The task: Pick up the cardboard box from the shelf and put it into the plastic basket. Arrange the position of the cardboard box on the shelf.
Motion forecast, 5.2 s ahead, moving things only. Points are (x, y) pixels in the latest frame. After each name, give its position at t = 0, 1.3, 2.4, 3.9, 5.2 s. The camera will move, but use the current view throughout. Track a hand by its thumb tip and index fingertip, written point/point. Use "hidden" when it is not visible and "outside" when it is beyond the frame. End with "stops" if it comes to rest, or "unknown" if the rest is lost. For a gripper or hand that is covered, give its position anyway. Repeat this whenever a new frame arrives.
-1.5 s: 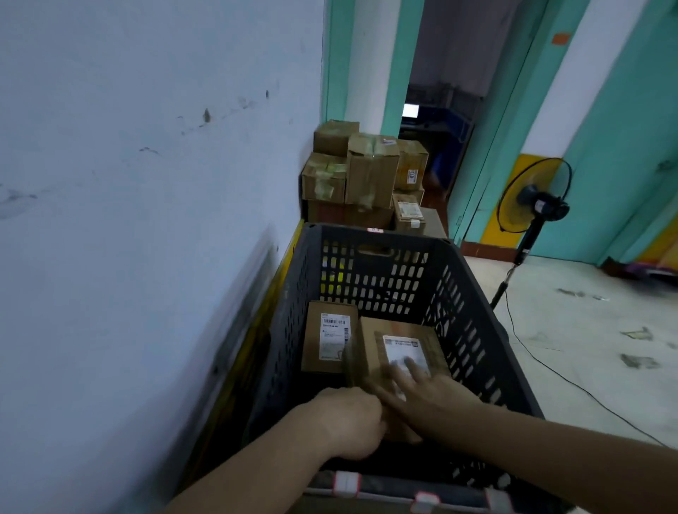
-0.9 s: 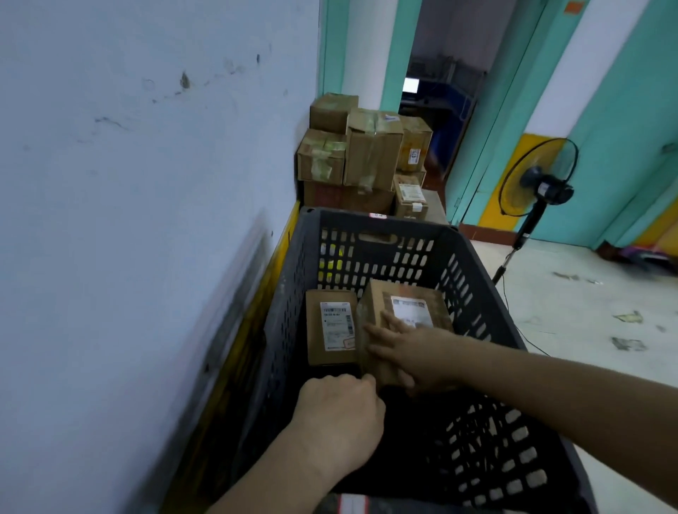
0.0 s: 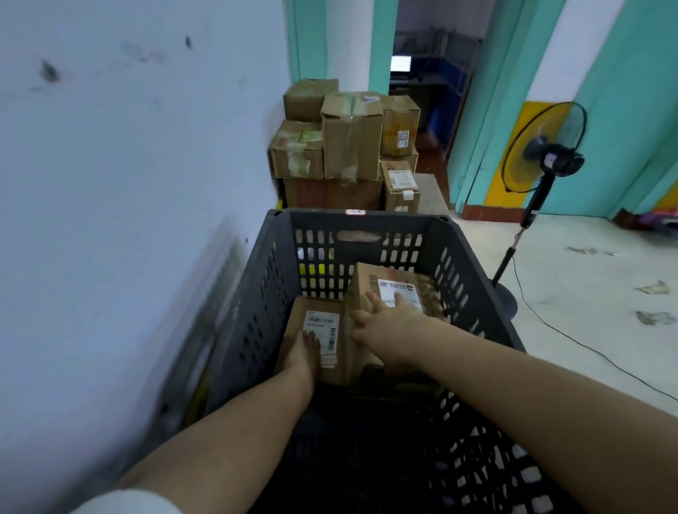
left hand: (316, 367)/(322, 336) (315, 394)/(314, 362) unknown
right hand: (391, 365)/(348, 329) (350, 383)/(324, 346) unknown

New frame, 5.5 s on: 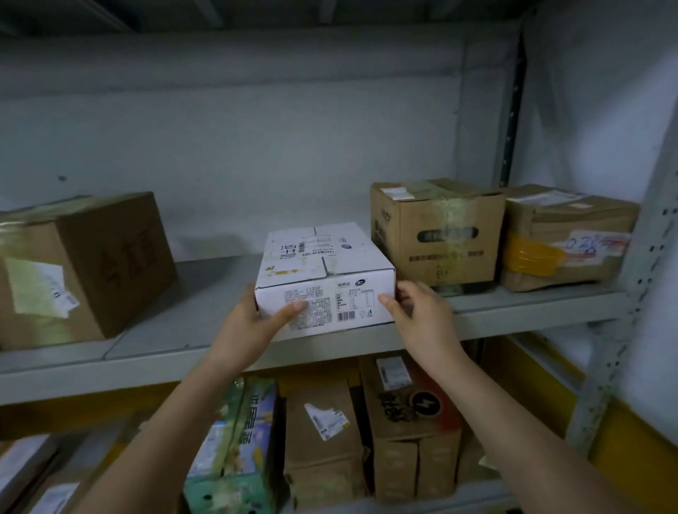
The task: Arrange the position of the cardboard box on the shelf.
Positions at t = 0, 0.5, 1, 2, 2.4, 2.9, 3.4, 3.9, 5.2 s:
brown carton with greenish tape and black print: (438, 233) (438, 233) (448, 236) (542, 352) outside outside (525, 308) (501, 261) (447, 237)
left hand: (304, 302)/(283, 279) (328, 250)/(300, 211) (428, 191)/(410, 189) outside/(496, 417) outside outside (534, 435)/(481, 357) (494, 275)/(448, 201) (576, 282)/(533, 225)
right hand: (384, 295)/(387, 291) (474, 252)/(473, 242) (496, 198)/(502, 177) outside outside outside (666, 436)/(677, 348) (569, 274)/(598, 210) (597, 195)/(612, 190)

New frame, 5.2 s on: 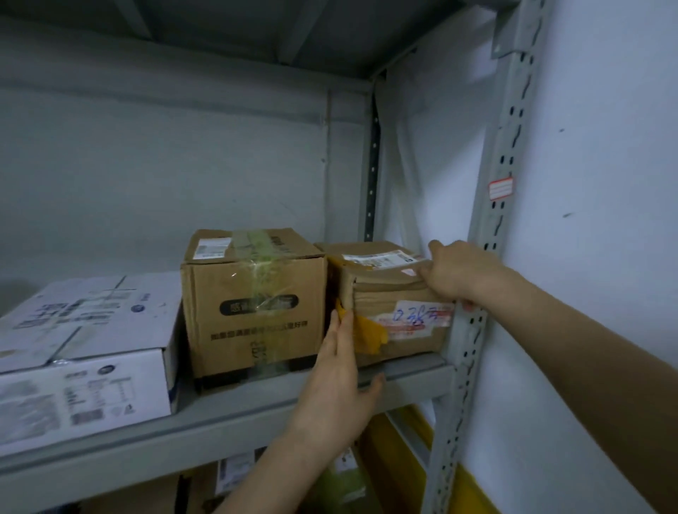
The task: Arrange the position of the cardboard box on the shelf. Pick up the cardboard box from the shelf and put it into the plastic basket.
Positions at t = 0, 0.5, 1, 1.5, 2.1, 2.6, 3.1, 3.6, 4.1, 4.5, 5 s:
worn cardboard box with orange tape patch: (390, 300) (437, 339) (469, 358) outside outside outside outside outside hidden hidden hidden
left hand: (388, 367)/(348, 297) (411, 401)/(362, 337) (455, 414)/(433, 378) outside unknown
right hand: (421, 262)/(437, 257) (495, 304)/(505, 287) (534, 386)/(524, 372) outside unknown

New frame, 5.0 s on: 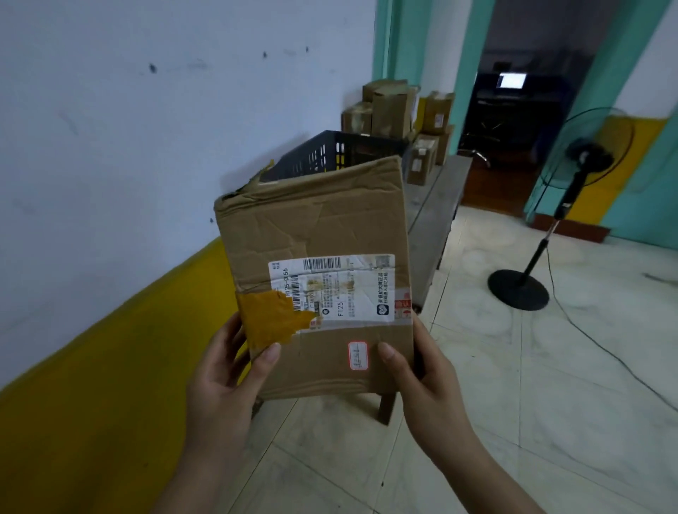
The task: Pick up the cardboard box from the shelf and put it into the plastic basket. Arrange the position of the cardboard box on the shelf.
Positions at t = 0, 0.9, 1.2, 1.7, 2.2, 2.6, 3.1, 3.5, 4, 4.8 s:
worn cardboard box with orange tape patch: (320, 281) (340, 95) (339, 169) (329, 211) (332, 194) (332, 194) hidden hidden hidden hidden
left hand: (278, 353)/(253, 313) (313, 129)/(311, 123) (312, 163)/(315, 163) (313, 175)/(318, 169) (290, 182)/(292, 179) (171, 306)/(173, 292) unknown
right hand: (386, 348)/(389, 304) (386, 101)/(380, 95) (357, 147)/(352, 155) (333, 193)/(340, 197) (300, 160)/(312, 166) (195, 250)/(210, 257) outside unknown

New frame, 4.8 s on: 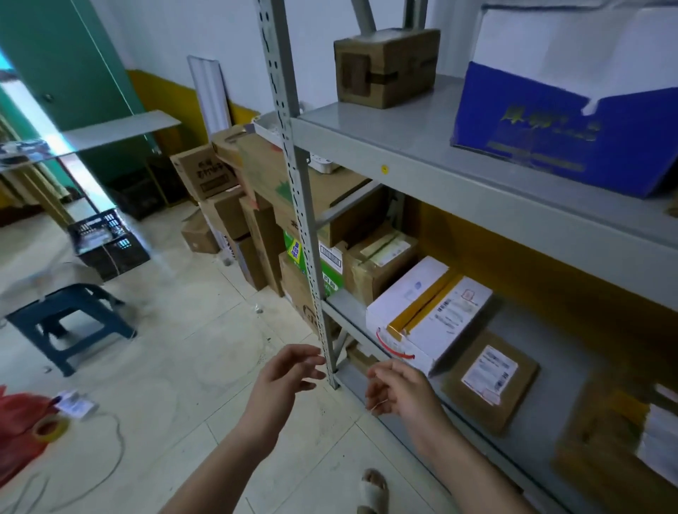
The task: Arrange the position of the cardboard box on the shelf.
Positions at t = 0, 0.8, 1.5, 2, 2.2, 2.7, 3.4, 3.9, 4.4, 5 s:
small cardboard box with clear tape over its label: (380, 262) (373, 261) (351, 291) (321, 282) (330, 304) (316, 320) (349, 289) (372, 266) (368, 262) (368, 262)
white box with orange tape stripe: (428, 313) (428, 313) (428, 313) (428, 313) (428, 313) (428, 313) (428, 313) (428, 313) (428, 313) (411, 322)
left hand: (305, 369)/(319, 358) (349, 259)/(353, 247) (314, 287)/(319, 287) (241, 304)/(257, 282) (230, 328)/(250, 296) (235, 339)/(252, 315) (309, 282)/(314, 283) (333, 270)/(339, 270) (342, 283)/(340, 281) (361, 317)/(355, 323)
right hand: (379, 372)/(369, 379) (361, 274)/(369, 271) (334, 306)/(341, 306) (278, 336)/(302, 313) (267, 369)/(297, 341) (269, 376)/(296, 354) (331, 306)/(335, 296) (354, 274)/(358, 276) (419, 328)/(422, 324) (417, 375)/(420, 388)

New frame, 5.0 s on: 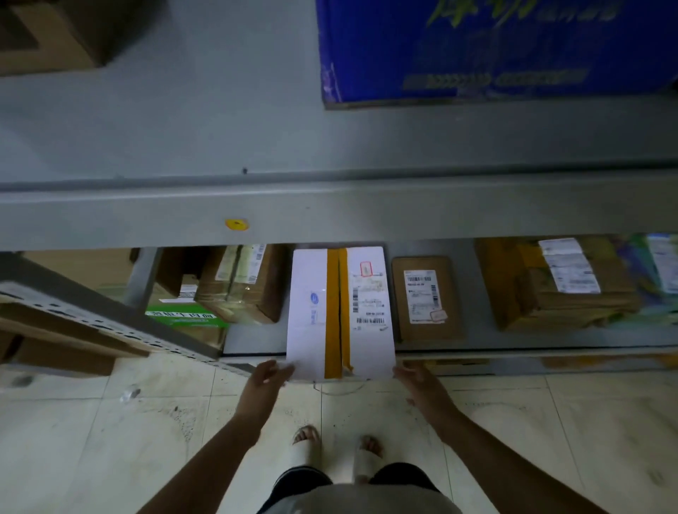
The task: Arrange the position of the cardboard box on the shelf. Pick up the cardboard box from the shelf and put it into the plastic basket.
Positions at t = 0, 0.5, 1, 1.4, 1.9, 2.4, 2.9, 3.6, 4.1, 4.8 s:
white box with orange tape stripe: (340, 313) (339, 329) (264, 419) (236, 458) (230, 472) (312, 444) (335, 316) (337, 291) stops
small flat cardboard box with label and red sticker: (426, 299) (426, 299) (426, 299) (426, 299) (426, 299) (426, 299) (426, 299) (426, 299) (426, 299) (451, 348)
left hand: (298, 364)/(289, 365) (301, 385)/(299, 384) outside/(194, 493) outside outside outside/(259, 504) (301, 374)/(297, 373) (333, 376)/(337, 361) (432, 357)/(418, 330) (430, 436)/(431, 414)
right hand: (391, 365)/(394, 366) (377, 382)/(380, 385) outside/(333, 512) outside outside outside/(363, 506) (381, 364)/(381, 365) (444, 386)/(436, 384) (455, 342)/(458, 333) (516, 423)/(504, 400)

